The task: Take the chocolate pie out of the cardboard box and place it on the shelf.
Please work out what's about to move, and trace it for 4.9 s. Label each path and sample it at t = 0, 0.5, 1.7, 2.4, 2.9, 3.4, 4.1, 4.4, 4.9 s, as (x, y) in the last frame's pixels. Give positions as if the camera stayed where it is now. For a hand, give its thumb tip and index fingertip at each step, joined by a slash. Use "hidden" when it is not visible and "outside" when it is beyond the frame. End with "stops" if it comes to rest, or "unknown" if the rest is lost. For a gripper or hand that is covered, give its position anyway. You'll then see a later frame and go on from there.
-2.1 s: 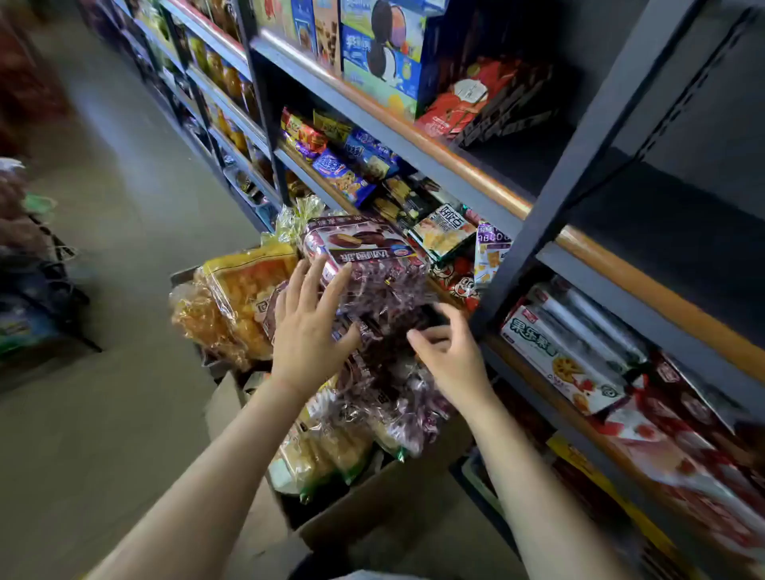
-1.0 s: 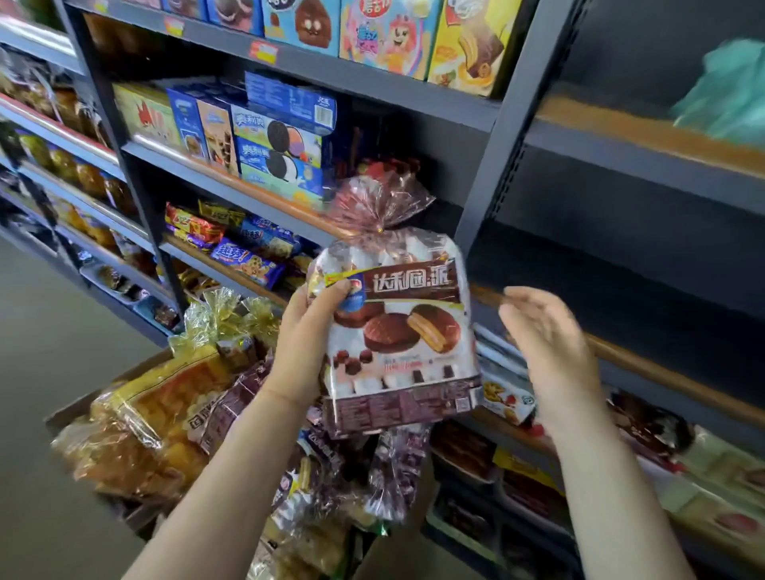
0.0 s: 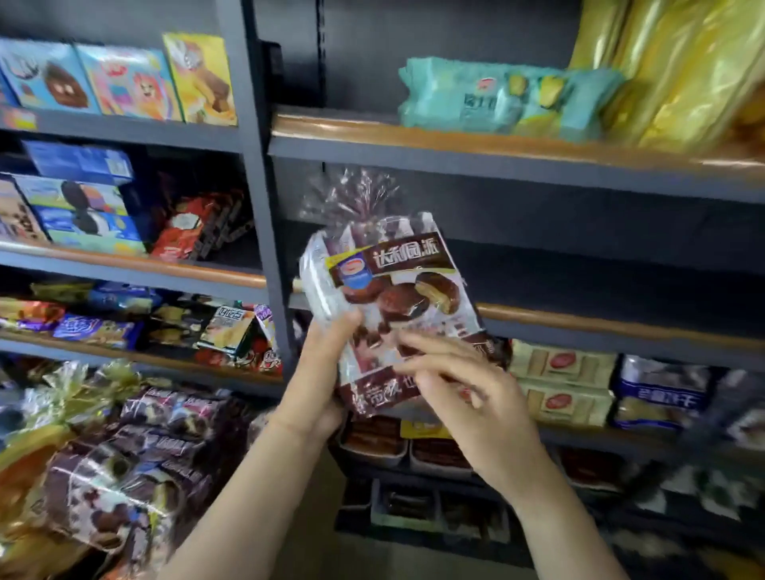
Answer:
bag of chocolate pies: (392, 305) outside outside outside stops
bag of chocolate pies: (278, 460) (278, 460) (278, 460) (278, 460) (278, 460) (278, 460) (278, 460) (278, 460) (266, 443)
left hand: (372, 310)/(372, 295) outside outside outside outside outside (395, 431)/(406, 445) (237, 446)/(200, 429) (196, 446)/(176, 439)
right hand: (420, 368)/(397, 348) outside outside outside outside outside (437, 412)/(436, 424) (309, 417)/(294, 412) (279, 415)/(267, 416)

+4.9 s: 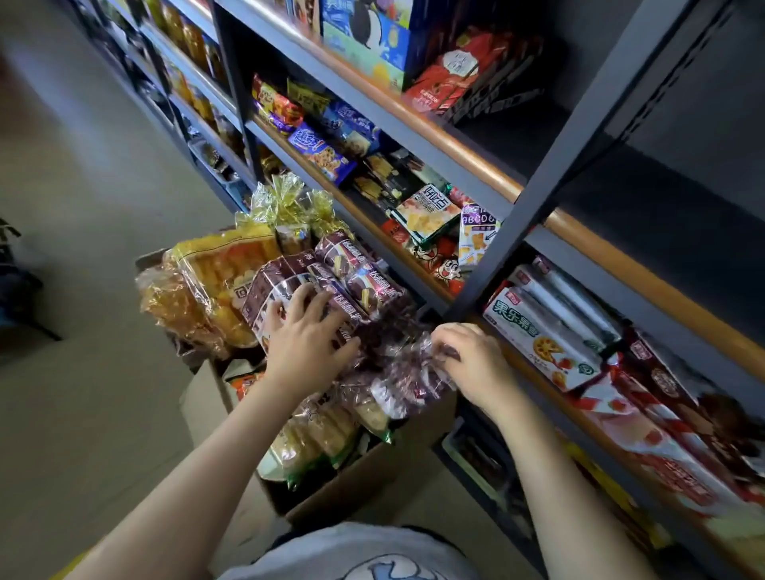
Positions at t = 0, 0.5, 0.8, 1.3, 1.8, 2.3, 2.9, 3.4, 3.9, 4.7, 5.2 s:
bag of chocolate pies: (415, 368) (445, 328) (445, 305) (673, 486) hidden hidden hidden hidden hidden hidden hidden
left hand: (359, 335)/(344, 312) (439, 307)/(422, 250) (434, 270)/(428, 285) (721, 477)/(673, 446) unknown
right hand: (442, 354)/(431, 348) (547, 234)/(556, 226) (492, 337)/(491, 315) outside unknown

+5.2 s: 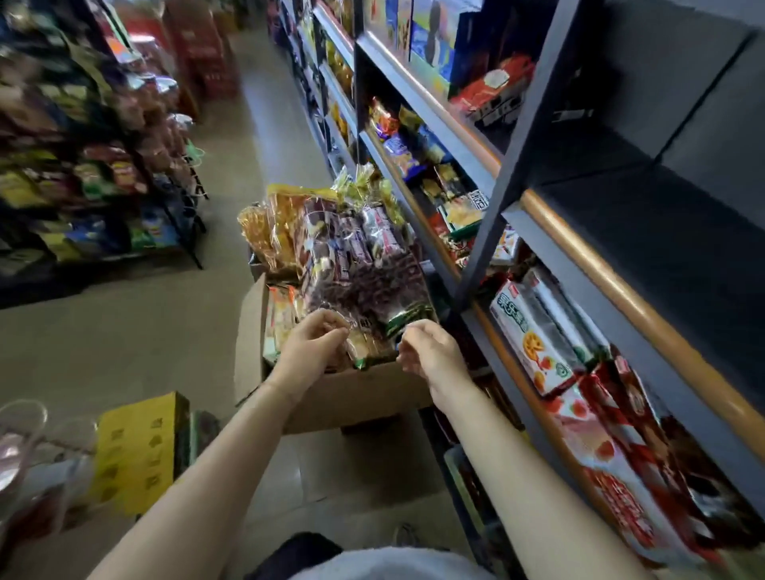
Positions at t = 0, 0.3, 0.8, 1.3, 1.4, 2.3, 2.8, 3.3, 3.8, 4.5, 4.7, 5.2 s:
bag of chocolate pies: (320, 245) (320, 245) (319, 252) (368, 310) (408, 330) hidden hidden hidden hidden hidden hidden hidden
left hand: (344, 333)/(346, 334) (303, 272)/(304, 271) (285, 210)/(283, 202) (348, 252)/(363, 266) (372, 273)/(389, 296) unknown
right hand: (405, 337)/(401, 342) (340, 274)/(348, 271) (313, 236)/(348, 233) (406, 288)/(428, 284) (486, 356)/(506, 348) unknown

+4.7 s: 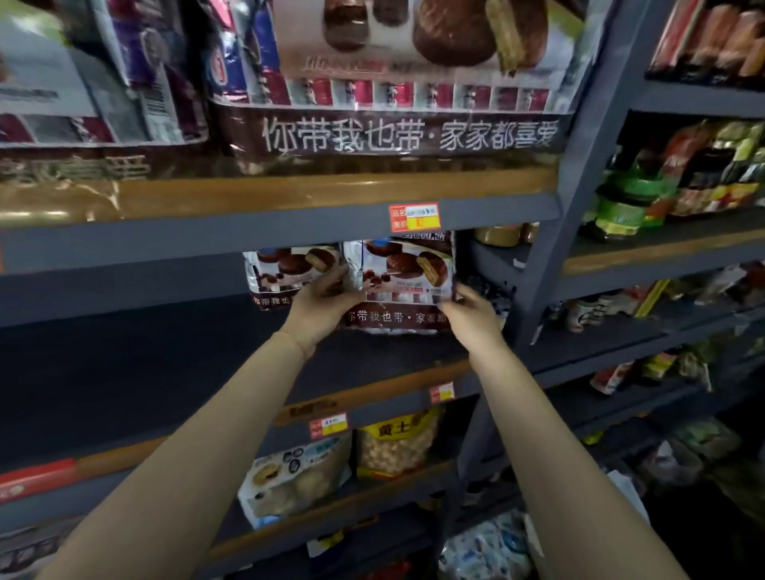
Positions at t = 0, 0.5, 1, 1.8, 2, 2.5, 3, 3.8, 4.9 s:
bag of chocolate pies: (400, 281) (406, 268) stops
left hand: (366, 291)/(351, 268) (394, 283)/(360, 257) (373, 303)/(372, 298) unknown
right hand: (439, 299)/(438, 283) (429, 276)/(448, 253) (415, 312)/(410, 299) unknown

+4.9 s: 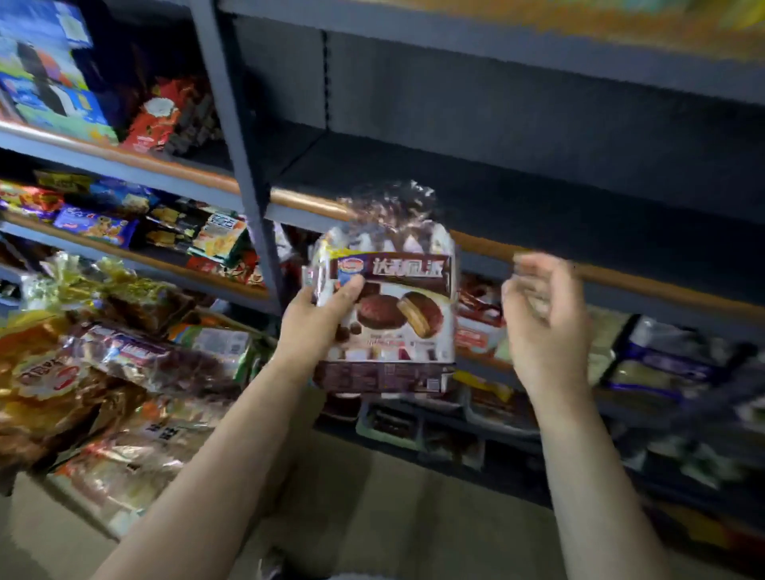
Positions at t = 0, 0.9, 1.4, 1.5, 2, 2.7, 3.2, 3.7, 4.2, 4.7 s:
bag of chocolate pies: (386, 307) outside outside outside outside outside outside outside outside hidden
left hand: (363, 275)/(353, 285) outside outside outside outside outside outside outside outside outside
right hand: (507, 277)/(511, 258) outside outside outside outside outside outside outside outside outside

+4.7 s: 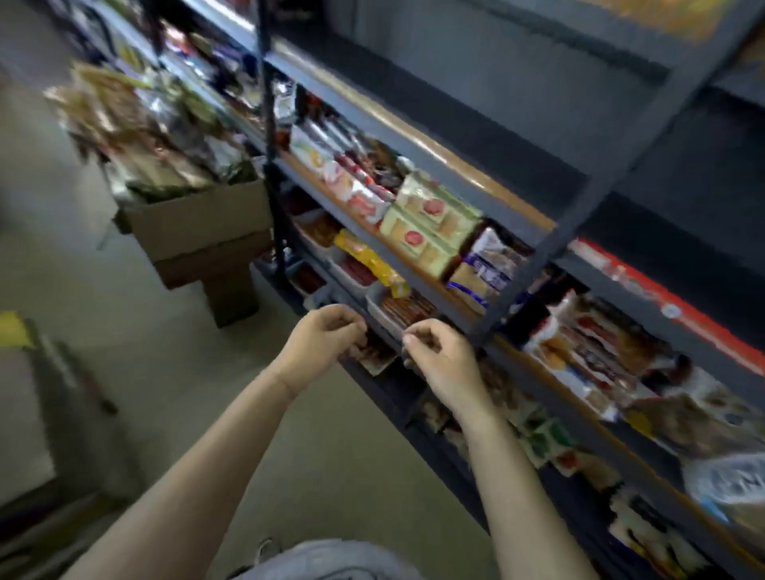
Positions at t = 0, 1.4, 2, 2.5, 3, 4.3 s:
bag of chocolate pies: hidden (149, 97) (156, 73) (209, 79) (272, 118) (403, 197)
left hand: (359, 328)/(364, 334) (113, 98)/(116, 102) (150, 86)/(159, 51) (186, 60)/(208, 87) (255, 95)/(277, 115) (372, 168)/(411, 212)
right hand: (405, 336)/(402, 343) (144, 114)/(173, 100) (159, 84)/(167, 59) (233, 84)/(256, 85) (279, 117)/(307, 142) (416, 282)/(425, 262)

